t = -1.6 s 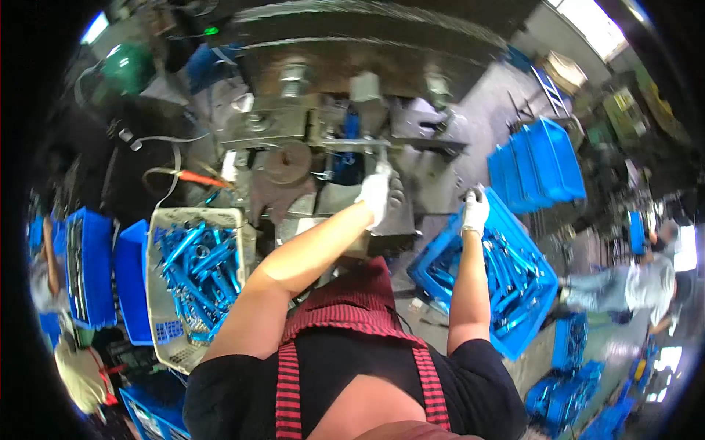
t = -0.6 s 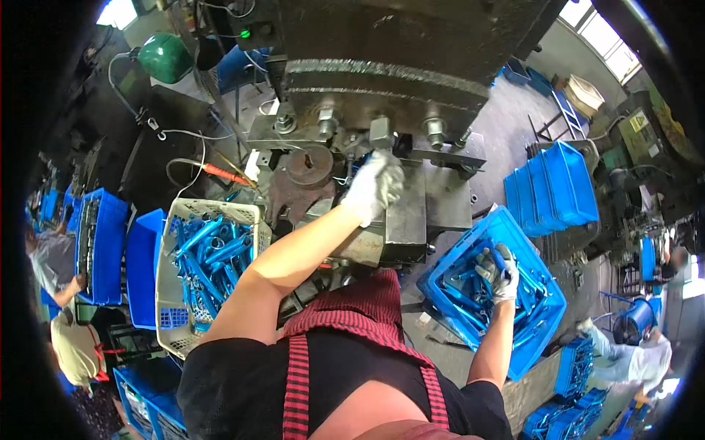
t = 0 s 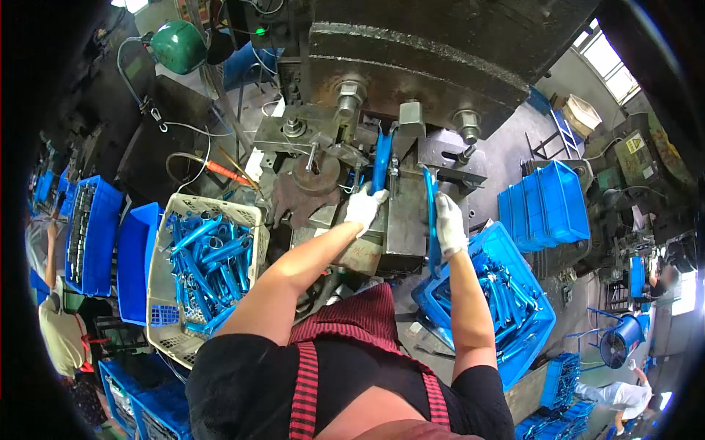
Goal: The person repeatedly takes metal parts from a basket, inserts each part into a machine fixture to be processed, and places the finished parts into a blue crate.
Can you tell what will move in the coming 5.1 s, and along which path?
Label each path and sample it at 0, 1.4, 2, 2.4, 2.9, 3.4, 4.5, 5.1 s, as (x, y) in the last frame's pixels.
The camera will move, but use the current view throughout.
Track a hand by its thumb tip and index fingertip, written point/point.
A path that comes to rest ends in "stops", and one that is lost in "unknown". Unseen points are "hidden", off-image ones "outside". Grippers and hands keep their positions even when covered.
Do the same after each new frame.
blue metal tube part: (432, 218) (374, 169) (374, 169) (374, 169) (384, 165) hidden hidden hidden
blue metal tube part: hidden hidden hidden (467, 244) (416, 194) (376, 171) (384, 171) (384, 171)
steel clamp bar with handle: (336, 151) (385, 165) (387, 165) (369, 155) (336, 150) (336, 150) (384, 166) (385, 162)
left hand: (384, 193)/(378, 189) (408, 185)/(416, 198) (409, 186)/(416, 200) (400, 175)/(405, 186) (385, 188)/(375, 179) (297, 169)/(315, 176) (405, 188)/(415, 197) (409, 180)/(414, 187)
right hand: (438, 194)/(430, 195) (480, 263)/(476, 262) (469, 260)/(469, 260) (470, 234)/(468, 239) (421, 180)/(422, 180) (382, 158)/(385, 166) (445, 270)/(440, 274) (506, 264)/(505, 260)

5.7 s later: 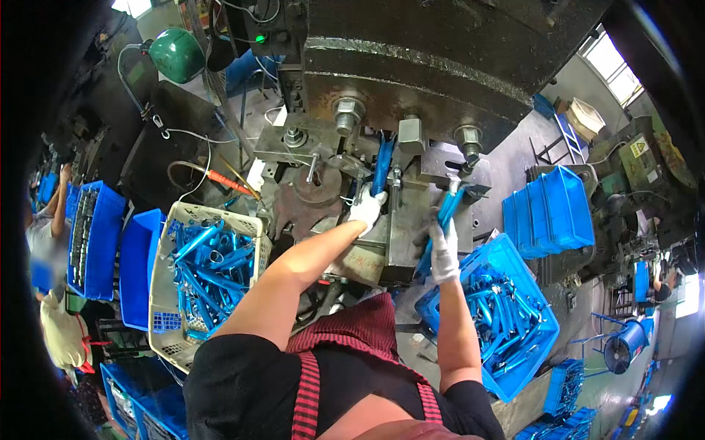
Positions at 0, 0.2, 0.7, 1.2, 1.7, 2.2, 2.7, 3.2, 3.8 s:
blue metal tube part: (382, 166) (374, 187) hidden hidden hidden hidden hidden hidden hidden
blue metal tube part: (441, 225) (413, 207) (382, 183) (382, 175) (380, 182) (380, 182) (380, 182) (382, 167) hidden
blue metal tube part: hidden hidden hidden hidden hidden hidden (518, 290) (423, 217) (380, 181)
steel clamp bar with handle: (339, 161) (339, 161) (338, 161) (349, 151) (380, 175) (380, 174) (384, 175) (339, 161) (339, 161)
left hand: (383, 195)/(374, 186) (388, 219)/(384, 216) (305, 170)/(314, 183) (351, 165)/(357, 177) (414, 197)/(422, 209) (412, 196)/(420, 209) (414, 194)/(419, 209) (381, 193)/(374, 184) (283, 207)/(303, 212)
right hand: (432, 220)/(429, 216) (407, 202)/(412, 198) (387, 166)/(391, 167) (384, 163)/(390, 169) (439, 265)/(438, 261) (523, 331)/(524, 328) (509, 299)/(523, 293) (425, 210)/(428, 210) (384, 168)/(387, 177)

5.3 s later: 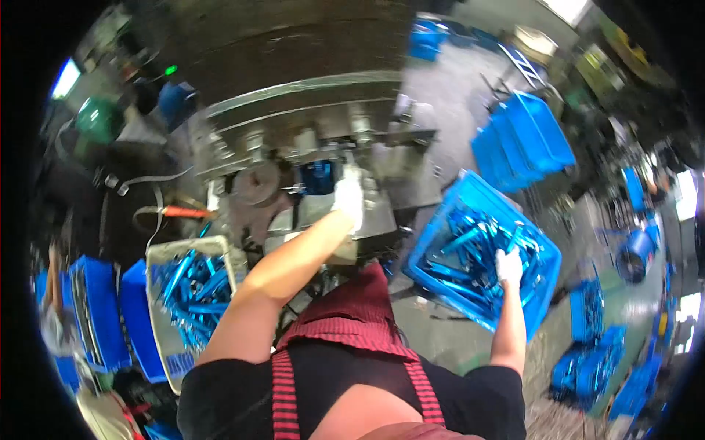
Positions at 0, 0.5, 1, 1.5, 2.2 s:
blue metal tube part: (318, 173) (318, 150) (233, 243) hidden hidden
blue metal tube part: (510, 249) (386, 198) (323, 163) (312, 160) (313, 156)
steel clamp bar with handle: (322, 153) (268, 155) (268, 155) (268, 155) (318, 152)
left hand: (355, 165)/(366, 176) (329, 179)/(318, 173) (277, 221)/(280, 218) (226, 195)/(247, 197) (356, 163)/(363, 172)
right hand: (502, 250)/(513, 247) (385, 186)/(390, 181) (321, 141)/(330, 141) (312, 140)/(324, 144) (424, 187)/(425, 185)

